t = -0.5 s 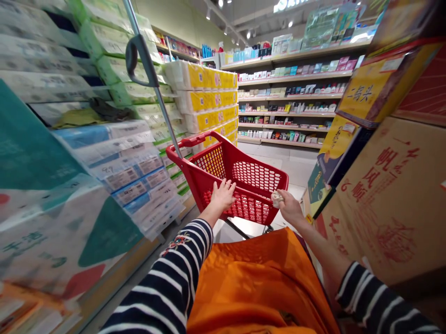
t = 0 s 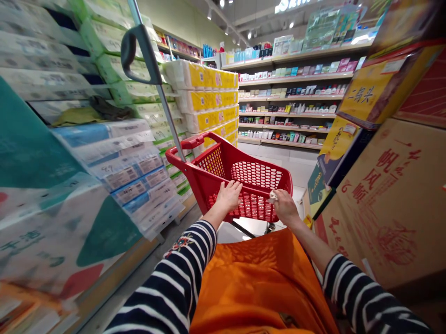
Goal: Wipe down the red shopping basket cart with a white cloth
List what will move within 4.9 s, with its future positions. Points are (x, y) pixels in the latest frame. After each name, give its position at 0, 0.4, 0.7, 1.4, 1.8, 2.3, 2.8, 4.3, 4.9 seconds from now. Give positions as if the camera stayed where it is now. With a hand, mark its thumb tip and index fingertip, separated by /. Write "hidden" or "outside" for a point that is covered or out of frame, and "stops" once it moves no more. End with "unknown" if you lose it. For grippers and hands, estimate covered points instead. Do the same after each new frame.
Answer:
red shopping basket cart: (233, 179) (233, 182) (230, 180) (225, 181) (221, 180) (221, 181) (222, 182) (219, 181) (214, 178)
white cloth: (273, 197) (265, 189) (249, 187) (254, 186) (233, 184) (262, 182) (262, 184) (246, 182) (220, 179)
left hand: (240, 197)/(241, 183) (222, 193)/(224, 175) (217, 194)/(220, 176) (209, 195)/(214, 176) (202, 196)/(208, 177) (202, 194)/(206, 176) (202, 195)/(206, 177) (203, 195)/(206, 176) (195, 197)/(198, 176)
right hand: (275, 198)/(271, 190) (266, 191)/(263, 183) (252, 189)/(248, 185) (256, 186)/(253, 182) (237, 185)/(234, 178) (263, 184)/(260, 176) (266, 190)/(261, 180) (251, 189)/(245, 179) (226, 186)/(219, 177)

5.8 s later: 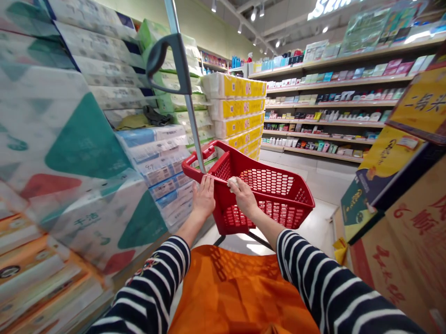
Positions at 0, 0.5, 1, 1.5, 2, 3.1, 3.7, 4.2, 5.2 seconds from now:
white cloth: (232, 183) (225, 180) (229, 181) (237, 183) (225, 186) (222, 195) (214, 191) (226, 203) (238, 194)
left hand: (211, 197)/(213, 177) (212, 191)/(215, 176) (212, 192)/(216, 175) (213, 194)/(216, 175) (205, 193)/(208, 175) (220, 198)/(223, 198) (200, 192)/(205, 176) (207, 182)/(212, 171) (225, 190)/(231, 175)
right hand: (236, 191)/(228, 183) (228, 187)/(221, 180) (234, 188)/(226, 182) (242, 190)/(233, 182) (233, 195)/(223, 192) (228, 204)/(219, 195) (219, 196)/(211, 194) (227, 208)/(222, 207) (242, 202)/(236, 200)

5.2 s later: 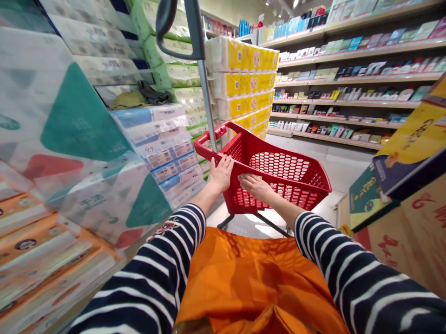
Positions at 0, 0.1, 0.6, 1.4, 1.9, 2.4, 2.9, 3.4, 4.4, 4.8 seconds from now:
white cloth: (241, 179) (245, 184) (259, 183) (282, 190) (281, 186) (306, 191) (312, 188) (295, 178) (254, 182) (250, 185)
left hand: (228, 174)/(234, 159) (227, 174)/(234, 160) (227, 175)/(233, 159) (234, 180)/(240, 165) (235, 180)/(242, 163) (235, 180)/(242, 164) (235, 181)/(241, 164) (234, 181)/(239, 164) (232, 193)/(236, 179) (229, 193)/(233, 179)
right hand: (245, 187)/(239, 185) (248, 193)/(242, 190) (265, 192)/(255, 188) (286, 198)/(276, 192) (287, 194)/(278, 187) (311, 197)/(304, 187) (319, 195)/(315, 182) (300, 184)/(294, 173) (260, 188)/(250, 182) (251, 190)/(244, 187)

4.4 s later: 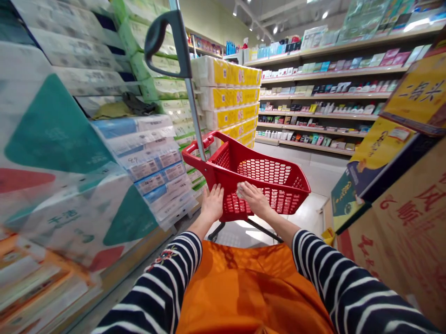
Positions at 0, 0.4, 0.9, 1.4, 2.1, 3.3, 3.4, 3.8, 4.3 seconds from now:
white cloth: (240, 190) (237, 194) (216, 184) (215, 178) (258, 181) (257, 181) (239, 179) (256, 180) hidden
left hand: (219, 202)/(223, 188) (216, 203)/(220, 188) (208, 203)/(212, 188) (205, 197)/(210, 181) (212, 180)/(218, 166) (215, 187)/(218, 169) (215, 188)/(218, 170) (218, 189)/(221, 171) (197, 179)/(200, 161)
right hand: (247, 196)/(237, 190) (238, 199)/(231, 196) (220, 191)/(213, 189) (216, 187)/(209, 182) (265, 187)/(255, 177) (263, 187)/(256, 177) (247, 184)/(241, 174) (260, 185)/(252, 177) unknown

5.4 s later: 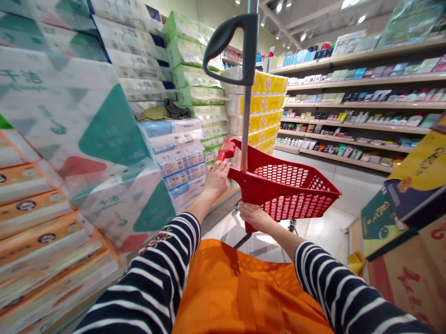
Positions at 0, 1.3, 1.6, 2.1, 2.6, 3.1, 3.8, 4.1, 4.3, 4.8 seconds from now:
red shopping basket cart: (273, 184) (290, 180) (292, 187) (287, 189) (285, 189) (281, 186) (275, 184) (272, 183) (271, 181) (272, 185)
white cloth: (241, 208) (258, 175) (283, 182) (308, 185) (295, 182) (324, 179) (266, 165) (307, 170) (283, 165) (307, 166)
left hand: (227, 175)/(231, 163) (254, 178)/(260, 168) (275, 185)/(278, 175) (271, 177)/(266, 160) (279, 181)/(275, 165) (281, 189)/(287, 170) (251, 181)/(253, 164) (249, 181)/(253, 165) (248, 180)/(251, 164) (250, 178)/(251, 161)
right hand: (243, 214)/(237, 213) (265, 181)/(259, 168) (290, 184)/(280, 174) (316, 189)/(305, 177) (299, 184)/(294, 173) (326, 179)/(320, 170) (266, 171)/(264, 162) (305, 168)/(301, 165) (284, 167)/(285, 159) (307, 164)/(303, 164)

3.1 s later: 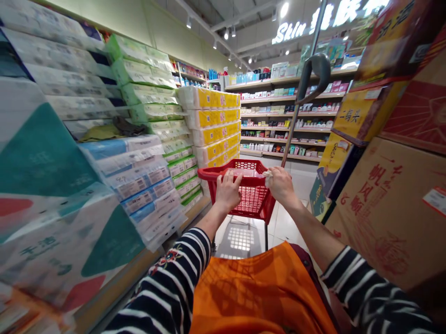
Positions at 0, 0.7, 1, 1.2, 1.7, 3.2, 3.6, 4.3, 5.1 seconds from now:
white cloth: (268, 176) (223, 173) (255, 171) (237, 171) (255, 168) (241, 169) (244, 168) (235, 169) (259, 168)
left hand: (239, 191)/(241, 174) (214, 189)/(214, 173) (212, 189)/(213, 174) (210, 189)/(212, 173) (213, 186)/(212, 171) (213, 188)/(213, 171) (219, 190)/(220, 172) (215, 191)/(216, 172) (217, 191)/(220, 173)
right hand: (268, 176)/(265, 170) (223, 178)/(222, 170) (254, 170)/(251, 168) (238, 171)/(238, 165) (255, 167)/(253, 167) (243, 171)/(239, 166) (245, 169)/(244, 162) (240, 173)/(237, 166) (260, 172)/(255, 165)

